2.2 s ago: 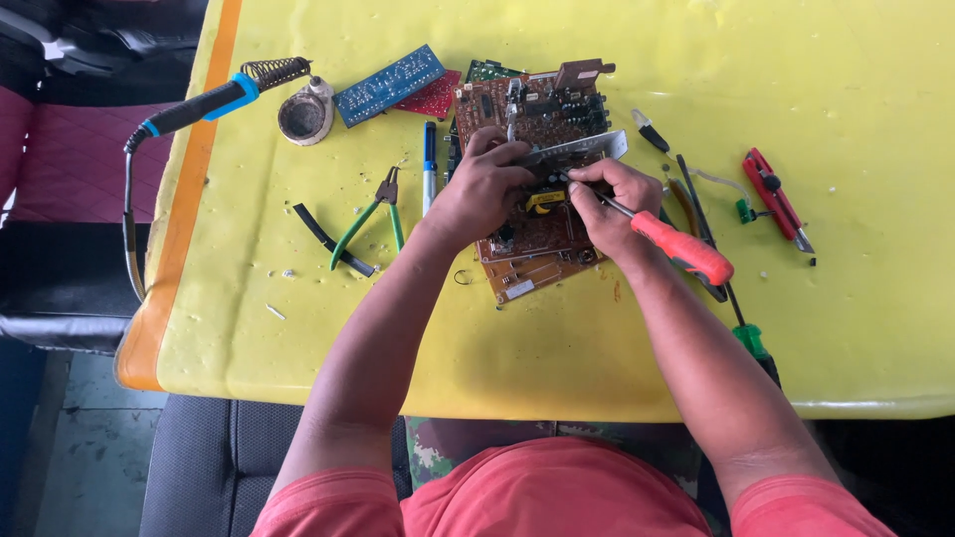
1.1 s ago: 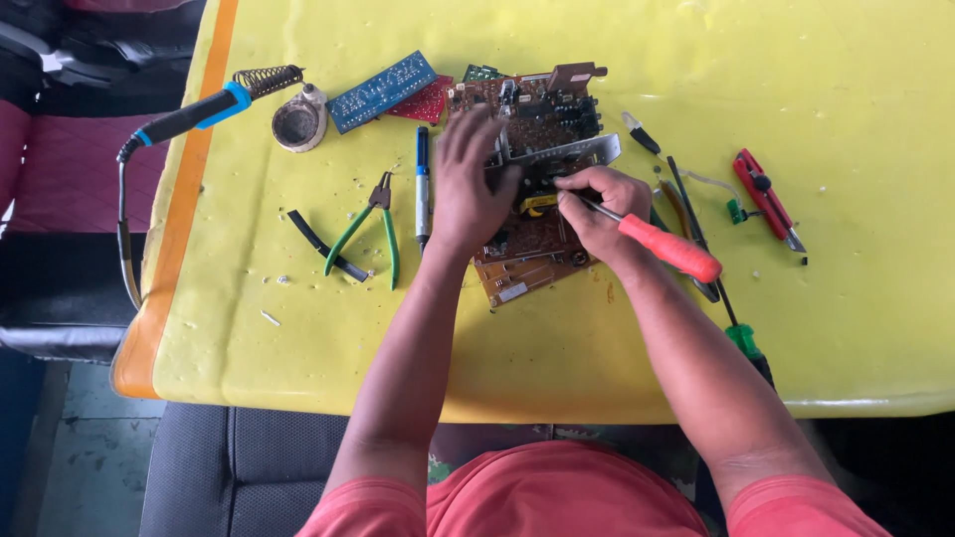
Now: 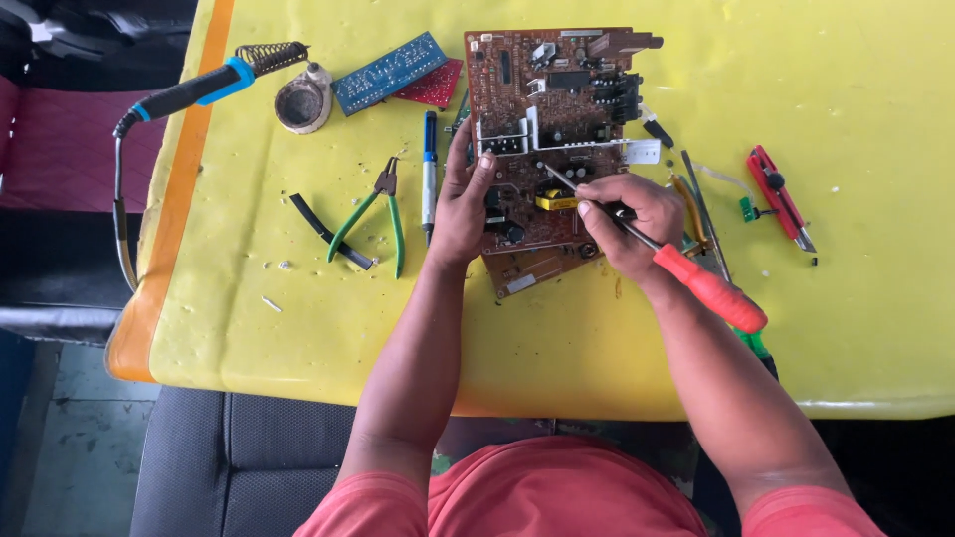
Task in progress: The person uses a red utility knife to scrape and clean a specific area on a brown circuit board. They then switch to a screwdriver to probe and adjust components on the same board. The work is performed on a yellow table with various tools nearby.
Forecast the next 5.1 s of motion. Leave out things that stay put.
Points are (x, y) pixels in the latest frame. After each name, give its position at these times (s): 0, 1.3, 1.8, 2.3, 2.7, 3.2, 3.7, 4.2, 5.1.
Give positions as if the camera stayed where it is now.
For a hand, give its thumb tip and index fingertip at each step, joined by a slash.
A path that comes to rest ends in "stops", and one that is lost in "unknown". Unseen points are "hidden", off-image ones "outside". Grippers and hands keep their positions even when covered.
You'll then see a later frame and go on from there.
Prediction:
red-handled screwdriver: (661, 252) (608, 253) (606, 248) (610, 250) (613, 249) (606, 246) (625, 242) (625, 232) (632, 223)
left hand: (478, 157)/(461, 117) (474, 160)/(478, 140) stops
right hand: (583, 199)/(581, 193) (546, 200)/(538, 197) (545, 196)/(538, 190) (546, 198)/(539, 195) (545, 200)/(537, 198) (543, 194)/(536, 188) (546, 200)/(539, 196) (539, 203)/(535, 196) (545, 194)/(541, 188)

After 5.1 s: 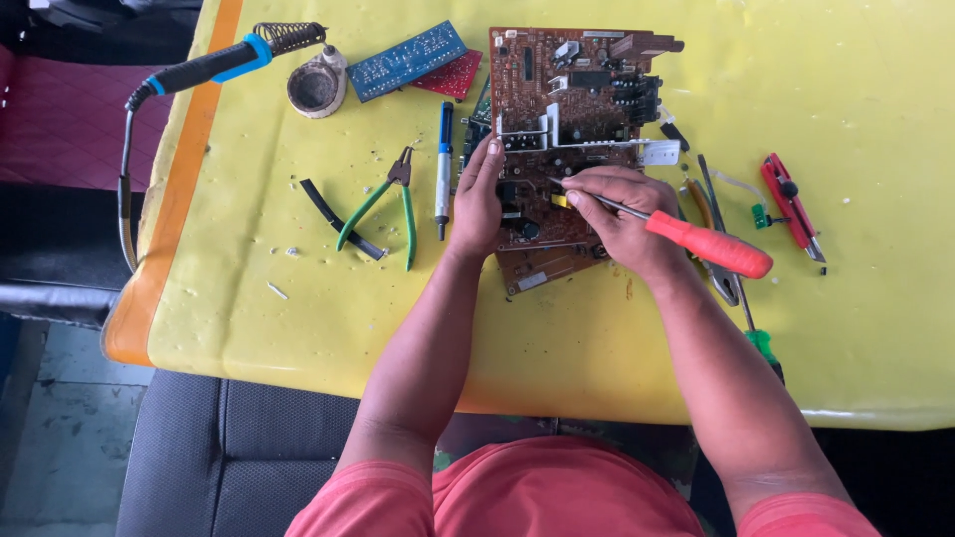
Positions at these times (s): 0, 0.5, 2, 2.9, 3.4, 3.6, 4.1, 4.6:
red-handled screwdriver: (658, 224) (653, 228) (657, 224) (717, 290) (709, 281) (698, 272) (686, 264) (685, 261)
left hand: (492, 154)/(498, 133) (491, 153)/(497, 134) (514, 145)/(513, 118) (502, 179)/(500, 127) (520, 172)/(520, 137) (527, 163)/(528, 133) (526, 158)/(529, 137) (526, 158)/(526, 142)
right hand: (570, 190)/(566, 184) (563, 199)/(558, 194) (573, 196)/(567, 190) (647, 225)/(646, 217) (649, 208)/(646, 203) (636, 199)/(634, 191) (624, 194)/(622, 189) (618, 196)/(615, 192)

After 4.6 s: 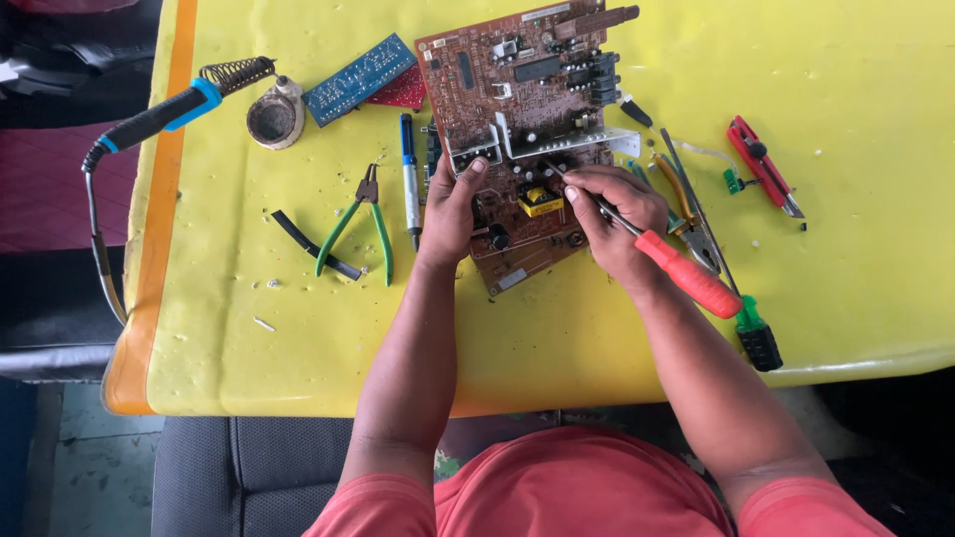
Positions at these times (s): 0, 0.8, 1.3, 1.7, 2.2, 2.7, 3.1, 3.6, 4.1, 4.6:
red-handled screwdriver: (645, 240) (644, 235) (651, 233) (646, 233) (645, 234) (643, 234) (645, 233) (652, 231) (661, 218) (663, 210)

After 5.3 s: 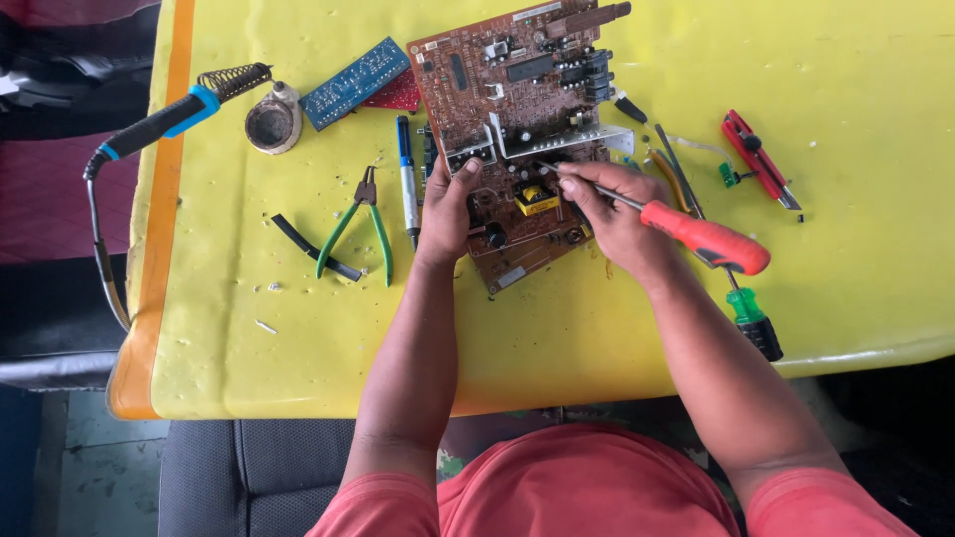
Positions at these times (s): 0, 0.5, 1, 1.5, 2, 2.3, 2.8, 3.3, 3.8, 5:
red-handled screwdriver: (651, 213) (619, 225) (634, 209) (642, 213) (644, 212) (644, 211) (652, 211) (648, 220) (645, 224) (652, 219)
right hand: (568, 174)/(559, 167) (544, 177)/(538, 168) (555, 165)/(547, 159) (560, 168)/(553, 163) (565, 170)/(556, 165) (568, 170)/(558, 165) (586, 159)/(577, 155) (586, 164)/(577, 160) (585, 164)/(577, 159) (584, 171)/(576, 166)

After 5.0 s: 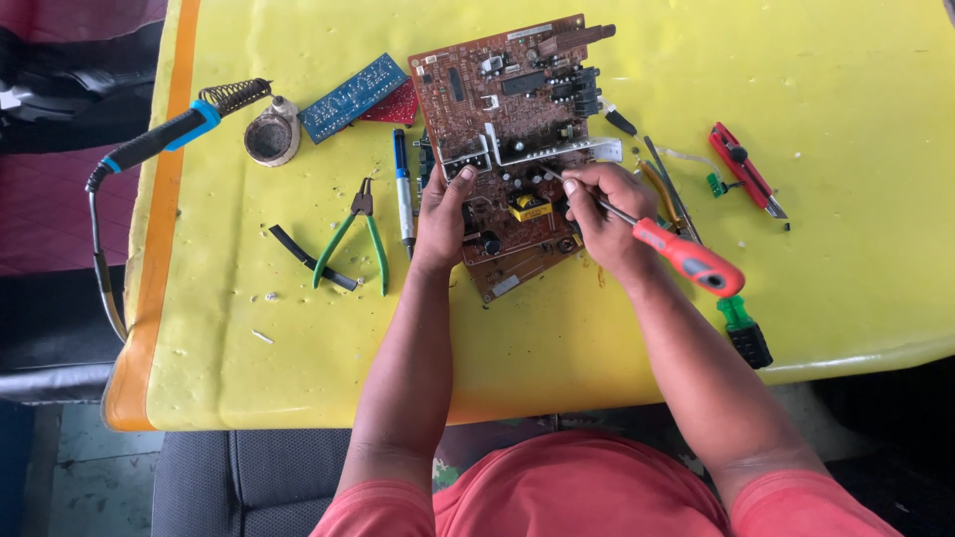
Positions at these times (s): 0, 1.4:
large brown circuit board with metal heatsink: (510, 140) (483, 133)
red-handled screwdriver: (642, 228) (667, 302)
left hand: (471, 167)/(472, 149) (431, 158)/(426, 138)
right hand: (575, 182)/(567, 178) (598, 236)/(592, 227)

